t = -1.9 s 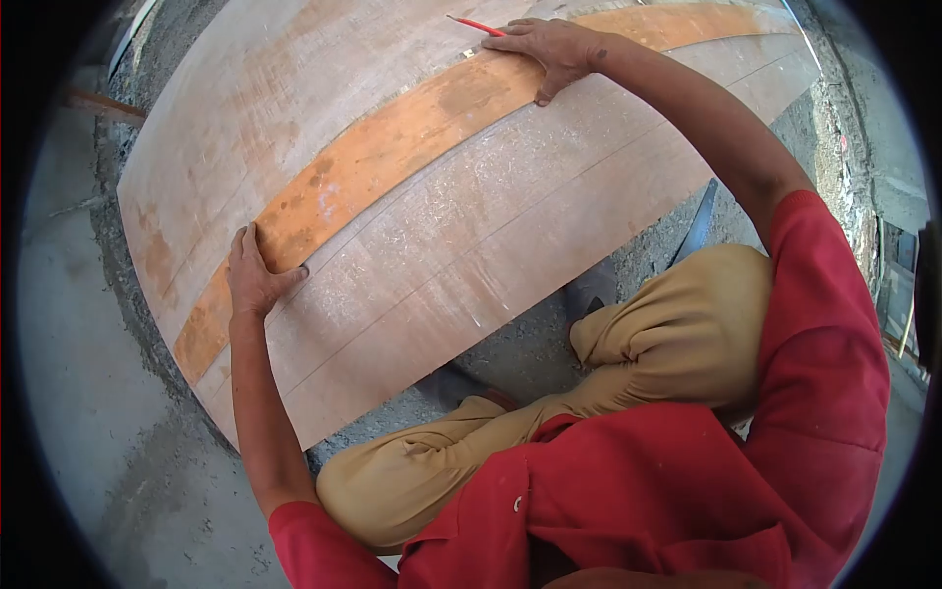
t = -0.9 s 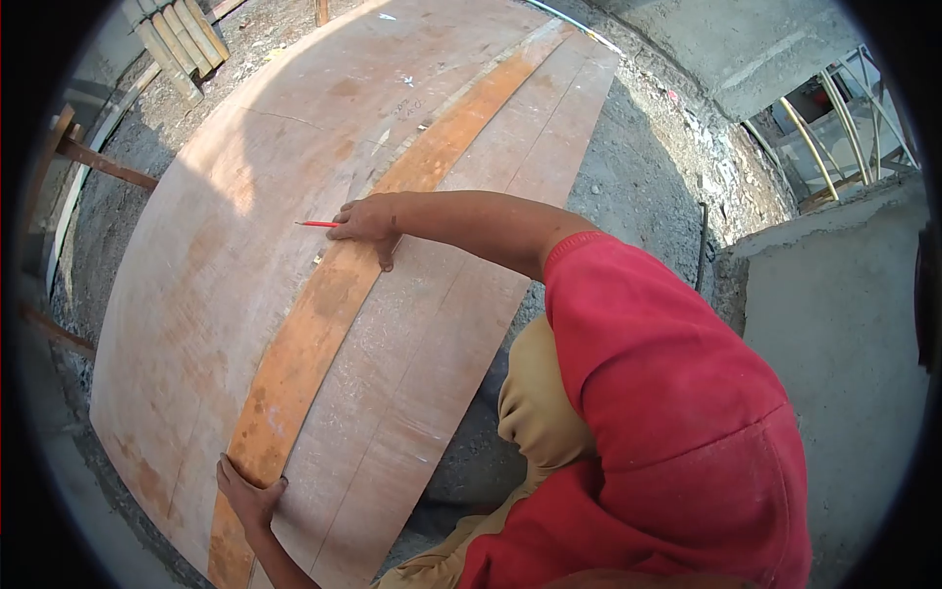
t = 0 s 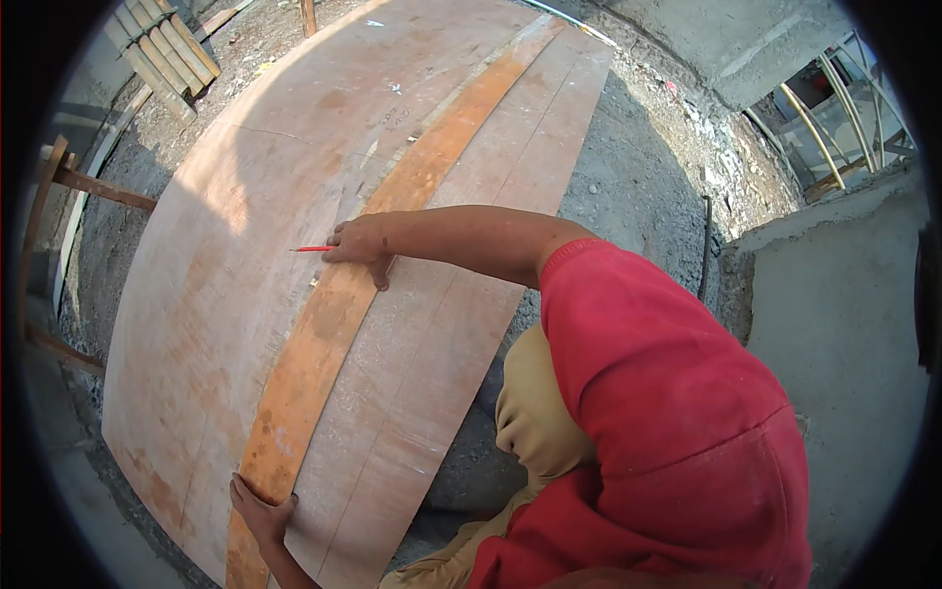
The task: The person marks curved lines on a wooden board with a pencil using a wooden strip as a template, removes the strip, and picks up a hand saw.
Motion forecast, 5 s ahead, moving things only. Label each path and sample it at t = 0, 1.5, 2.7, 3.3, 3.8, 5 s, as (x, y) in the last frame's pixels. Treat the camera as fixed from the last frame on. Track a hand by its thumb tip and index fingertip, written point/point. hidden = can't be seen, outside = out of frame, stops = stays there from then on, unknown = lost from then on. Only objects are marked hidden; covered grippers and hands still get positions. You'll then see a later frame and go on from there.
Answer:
red pencil: (313, 249) (299, 264) (300, 265) (302, 264) (306, 254) (308, 254)
long curved plywood template strip: (346, 290) (300, 368) (304, 369) (318, 344) (329, 320) (339, 302)
right hand: (388, 283)/(329, 259) (377, 287)/(310, 265) (378, 285)/(313, 264) (378, 289)/(313, 267) (383, 285)/(318, 259) (384, 288)/(326, 263)

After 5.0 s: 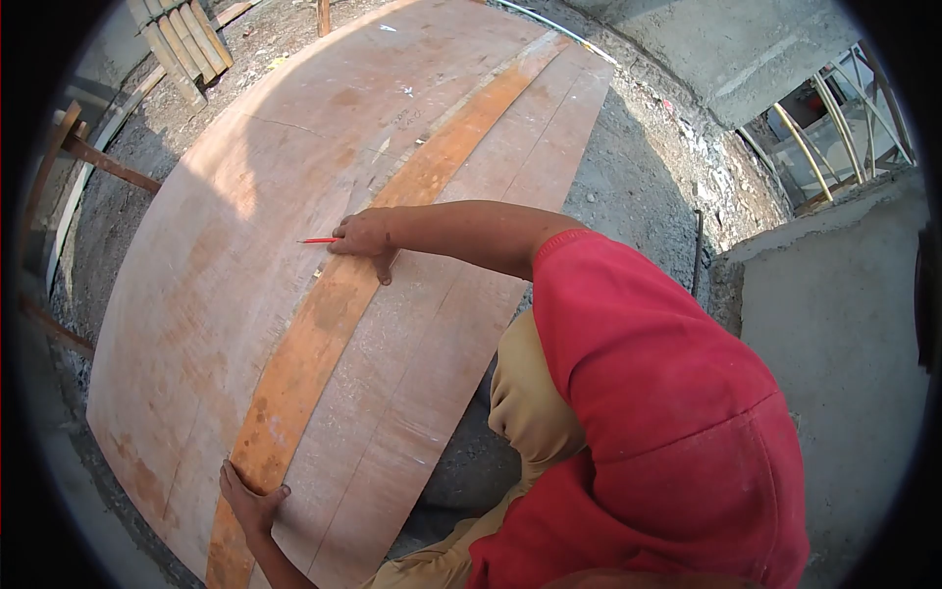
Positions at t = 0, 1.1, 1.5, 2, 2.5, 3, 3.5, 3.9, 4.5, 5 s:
red pencil: (319, 240) (319, 238) (309, 247) (310, 246) (311, 246) (247, 273) (200, 462) (209, 463) (202, 533) (204, 575)
long curved plywood template strip: (343, 292) (343, 290) (308, 346) (297, 376) (433, 324) stops
right hand: (392, 277)/(335, 251) (390, 275)/(341, 250) (386, 274)/(323, 249) (389, 272)/(322, 247) (389, 272)/(322, 247) (302, 293)/(258, 282) (203, 460)/(200, 457) (210, 465)/(209, 463) (202, 532)/(202, 531) (204, 574)/(204, 571)

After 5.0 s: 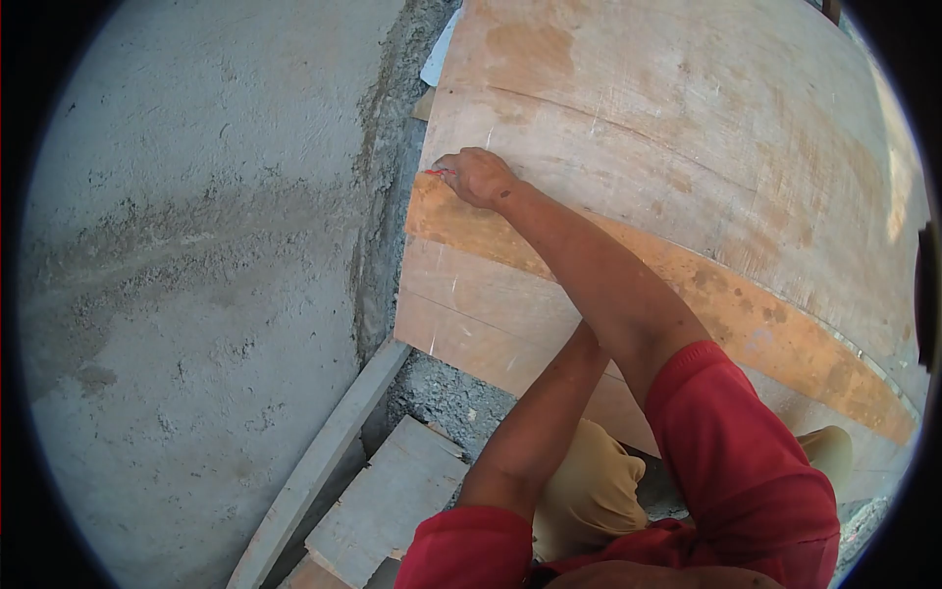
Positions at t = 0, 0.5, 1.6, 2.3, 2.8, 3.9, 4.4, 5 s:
red pencil: (436, 172) (598, 209) hidden (881, 358) (902, 391) (901, 423) (900, 380) (892, 364)
left hand: (658, 296)/(637, 260) (668, 288)/(573, 231) (665, 285)/(569, 230) (649, 279)/(568, 228) (633, 274)/(565, 226) (874, 388)/(849, 369) (857, 375)/(838, 370) (859, 375)/(843, 372)
right hand: (444, 176)/(441, 169) (613, 209)/(605, 202) (797, 287)/(799, 289) (884, 359)/(878, 357) (884, 404)/(895, 395) (903, 417)/(901, 412) (901, 377)/(895, 374) (893, 365)/(889, 361)

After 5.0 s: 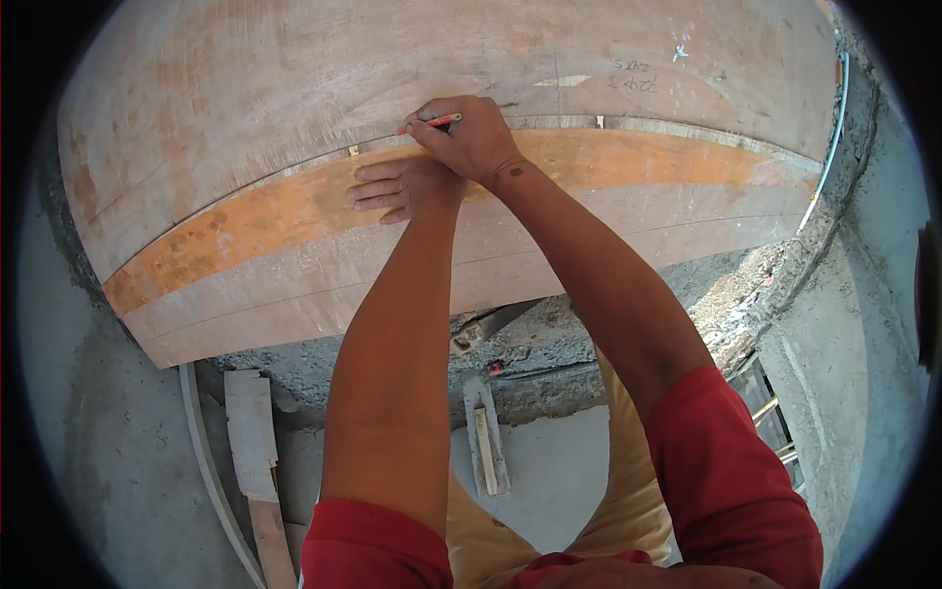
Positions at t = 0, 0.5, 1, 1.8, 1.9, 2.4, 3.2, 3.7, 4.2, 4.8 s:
red pencil: (433, 122) (728, 132) (459, 108) (673, 152) (672, 150) (717, 139) (647, 113) (771, 144) (756, 148) (737, 155)
left hand: (446, 148)/(355, 184) (480, 152)/(358, 180) (448, 150)/(343, 183) (517, 143)/(407, 160) (592, 141)/(490, 133) (632, 136)/(549, 127) (572, 143)/(518, 132) (628, 135)/(546, 126) (598, 127)/(525, 124) (610, 132)/(531, 125)
right hand: (418, 128)/(420, 123) (711, 126)/(712, 125) (488, 116)/(498, 120) (681, 167)/(688, 146) (680, 168)/(689, 147) (717, 131)/(705, 139) (645, 112)/(640, 110) (764, 139)/(762, 141) (652, 117)/(651, 116) (739, 156)/(739, 147)

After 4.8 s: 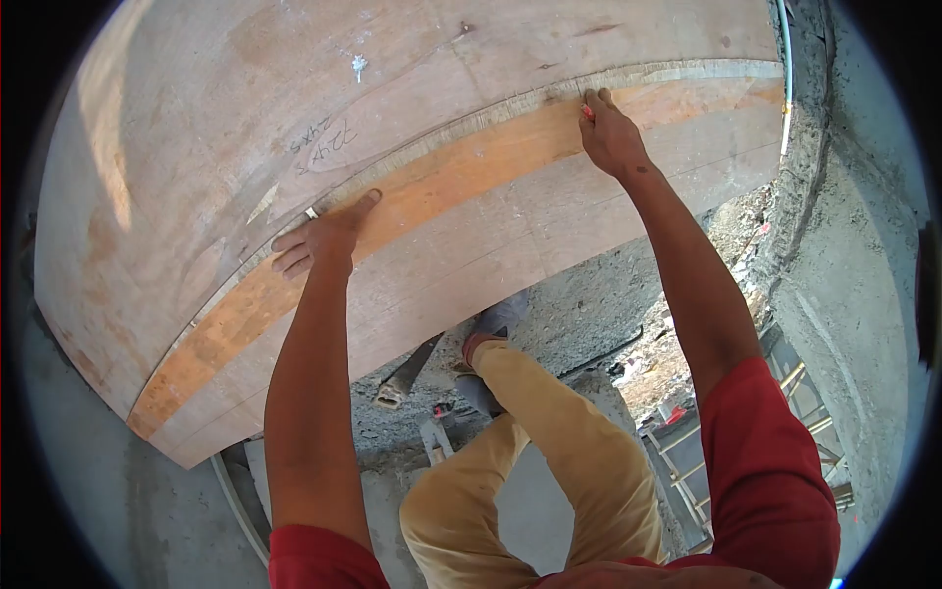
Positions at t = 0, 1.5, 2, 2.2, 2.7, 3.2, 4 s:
red pencil: (587, 112) (596, 122) (680, 96) (681, 53) (654, 68) (772, 71) (798, 66)
left hand: (369, 196)/(276, 252) (562, 108)/(459, 142) (584, 97)/(484, 135) (585, 98)/(483, 135) (588, 99)/(487, 137) (578, 99)/(481, 134) (575, 99)/(479, 134)
right hand: (586, 114)/(591, 98) (591, 142)/(595, 97) (664, 87)/(648, 86) (664, 50)/(649, 50) (640, 70)/(628, 67) (753, 66)/(749, 63) (787, 59)/(786, 60)

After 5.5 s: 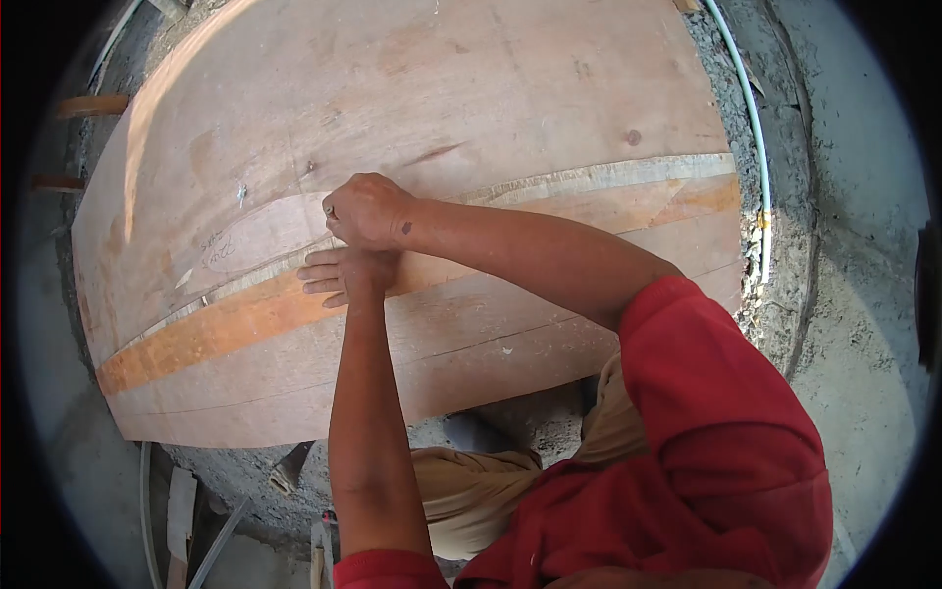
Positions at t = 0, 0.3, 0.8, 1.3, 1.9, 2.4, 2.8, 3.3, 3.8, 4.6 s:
red pencil: hidden (598, 151) (594, 204) (588, 251) (597, 247) stops
long curved plywood template strip: (287, 297) (287, 297) (287, 297) (287, 297) (287, 297) (223, 301) (247, 357) (251, 360) (235, 290) (775, 118)
left hand: (385, 231)/(310, 260) (412, 233)/(307, 265) (413, 234)/(310, 264) (408, 241)/(303, 270) (368, 235)/(296, 271) (180, 363)/(203, 366) (153, 401)/(166, 373) (143, 410)/(143, 401) (69, 373)/(71, 373) unknown
right hand: (337, 223)/(344, 220) (589, 157)/(594, 160) (739, 145)/(740, 146) (616, 274)/(592, 261) (605, 229)/(586, 168) (674, 237)/(691, 223) (748, 356)/(766, 355) (769, 420)/(784, 422) (775, 463)/(787, 463) (766, 452)/(750, 433)

